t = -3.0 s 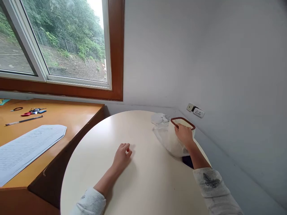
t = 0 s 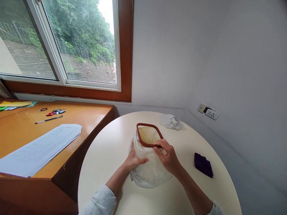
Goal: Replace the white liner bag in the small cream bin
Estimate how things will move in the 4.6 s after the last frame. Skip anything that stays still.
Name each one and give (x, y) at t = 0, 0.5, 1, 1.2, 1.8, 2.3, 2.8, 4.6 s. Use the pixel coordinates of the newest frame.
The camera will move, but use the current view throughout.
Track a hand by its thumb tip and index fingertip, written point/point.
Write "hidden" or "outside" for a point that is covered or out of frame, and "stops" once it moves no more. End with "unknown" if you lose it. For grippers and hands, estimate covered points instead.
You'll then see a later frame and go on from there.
small cream bin: (150, 154) (150, 154) (150, 154) (150, 154) (154, 151) (166, 153) stops
brown bin rim ring: (150, 135) (150, 135) (166, 124) (178, 129) (180, 143) (180, 144) (180, 145) (185, 148)
white liner bag: (151, 165) (152, 164) (153, 163) (153, 162) (153, 162) (152, 161) (152, 161) (156, 163)
right hand: (155, 147)/(153, 147) (154, 147)/(151, 147) (166, 142)/(163, 139) (175, 143)/(174, 139) (177, 150)/(176, 149) (177, 151)/(175, 149) (177, 151)/(175, 148) (174, 148)/(173, 150)

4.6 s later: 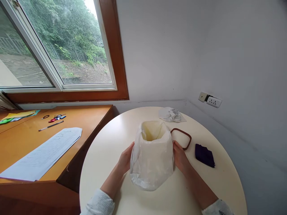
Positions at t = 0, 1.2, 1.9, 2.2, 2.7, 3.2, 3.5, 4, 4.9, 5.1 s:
white liner bag: (152, 159) (155, 158) (155, 154) (155, 142) (155, 134) (154, 131) (156, 134) (152, 134) (131, 143) (125, 124)
left hand: (135, 143)/(141, 143) (136, 143)/(141, 142) (135, 143)/(134, 145) (127, 134)/(125, 135) (122, 122)/(119, 123) (125, 117)/(127, 113) (112, 130)/(115, 126) (103, 131)/(105, 130) (142, 115)/(140, 114) (122, 97)/(119, 100)
right hand: (171, 142)/(170, 144) (173, 141)/(173, 143) (176, 139)/(176, 140) (184, 130)/(184, 132) (187, 120)/(188, 121) (184, 112)/(184, 112) (206, 124)/(206, 122) (212, 128)/(209, 125) (134, 98)/(124, 96) (144, 122)/(145, 81)

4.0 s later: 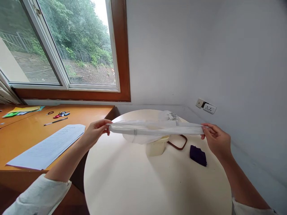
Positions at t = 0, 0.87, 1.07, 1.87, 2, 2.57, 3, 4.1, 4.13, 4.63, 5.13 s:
small cream bin: (156, 146) (156, 146) (156, 146) (156, 146) (156, 146) (156, 146) (156, 146) (156, 146) (156, 146) (158, 136) (158, 136)
white liner bag: (153, 130) (141, 127) (135, 117) (115, 129) (121, 132) (130, 151) (115, 154) (116, 147) stops
left hand: (111, 125)/(113, 125) (147, 112)/(145, 111) (133, 97)/(129, 99) (92, 116)/(92, 119) (93, 128)/(95, 125) (138, 135)/(125, 114) (115, 149)/(125, 138) (135, 138)/(133, 122) (137, 140)/(134, 123) unknown
right hand: (203, 128)/(201, 125) (145, 97)/(137, 95) (150, 115)/(151, 86) (158, 119)/(158, 120) (161, 118)/(160, 118) (136, 122)/(126, 120) (145, 107)/(143, 107) (172, 142)/(175, 145) (171, 142)/(174, 146) (165, 145)/(165, 145) (165, 145)/(163, 141)

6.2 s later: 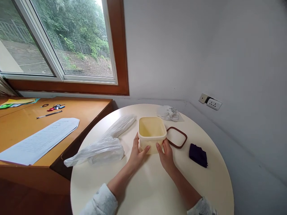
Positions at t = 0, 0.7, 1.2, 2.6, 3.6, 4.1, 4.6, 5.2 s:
small cream bin: (152, 135) (152, 136) (151, 134) (148, 132) (146, 130) (144, 127) (142, 130) (140, 133)
knotted white plastic bag: (170, 113) (170, 113) (170, 113) (170, 113) (170, 113) (164, 110) (167, 110) (172, 101)
right hand: (157, 143)/(160, 132) (156, 144)/(162, 132) (157, 144)/(161, 131) (158, 144)/(158, 135) (168, 116)/(170, 108) (168, 115)/(170, 109) (171, 107)/(171, 105) (185, 97)/(187, 93)

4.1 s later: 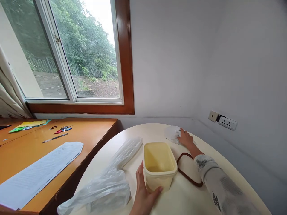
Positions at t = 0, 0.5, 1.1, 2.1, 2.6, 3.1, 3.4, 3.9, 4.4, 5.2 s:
small cream bin: (159, 165) (157, 173) (155, 182) (147, 199) stops
knotted white plastic bag: (175, 134) (180, 135) (191, 135) outside outside outside outside outside outside outside
right hand: (179, 136)/(181, 129) (182, 128)/(181, 125) (199, 121)/(200, 116) (192, 189)/(190, 175) (176, 203)/(171, 184) (172, 202)/(170, 186) (171, 201)/(169, 186) (172, 209)/(170, 202) outside/(161, 206) (173, 206)/(165, 204)

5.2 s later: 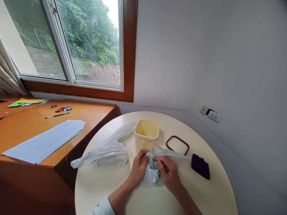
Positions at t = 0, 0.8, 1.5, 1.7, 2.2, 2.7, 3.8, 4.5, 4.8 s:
knotted white plastic bag: (154, 167) (154, 165) (156, 163) (155, 164) (155, 164) (156, 163) (155, 163) (158, 162) (158, 163)
left hand: (150, 156)/(150, 157) (150, 156)/(151, 158) (153, 163)/(155, 158) (149, 163)/(153, 159) (150, 163)/(150, 162) (152, 165)/(152, 164) (150, 160)/(145, 164) (154, 169)/(155, 165) (153, 170)/(154, 167)
right hand: (159, 162)/(154, 161) (157, 166)/(154, 160) (159, 165)/(157, 160) (159, 163)/(155, 163) (158, 163)/(156, 157) (161, 165)/(161, 165) (157, 173)/(156, 171) (161, 165)/(162, 167) (161, 166)/(163, 168)

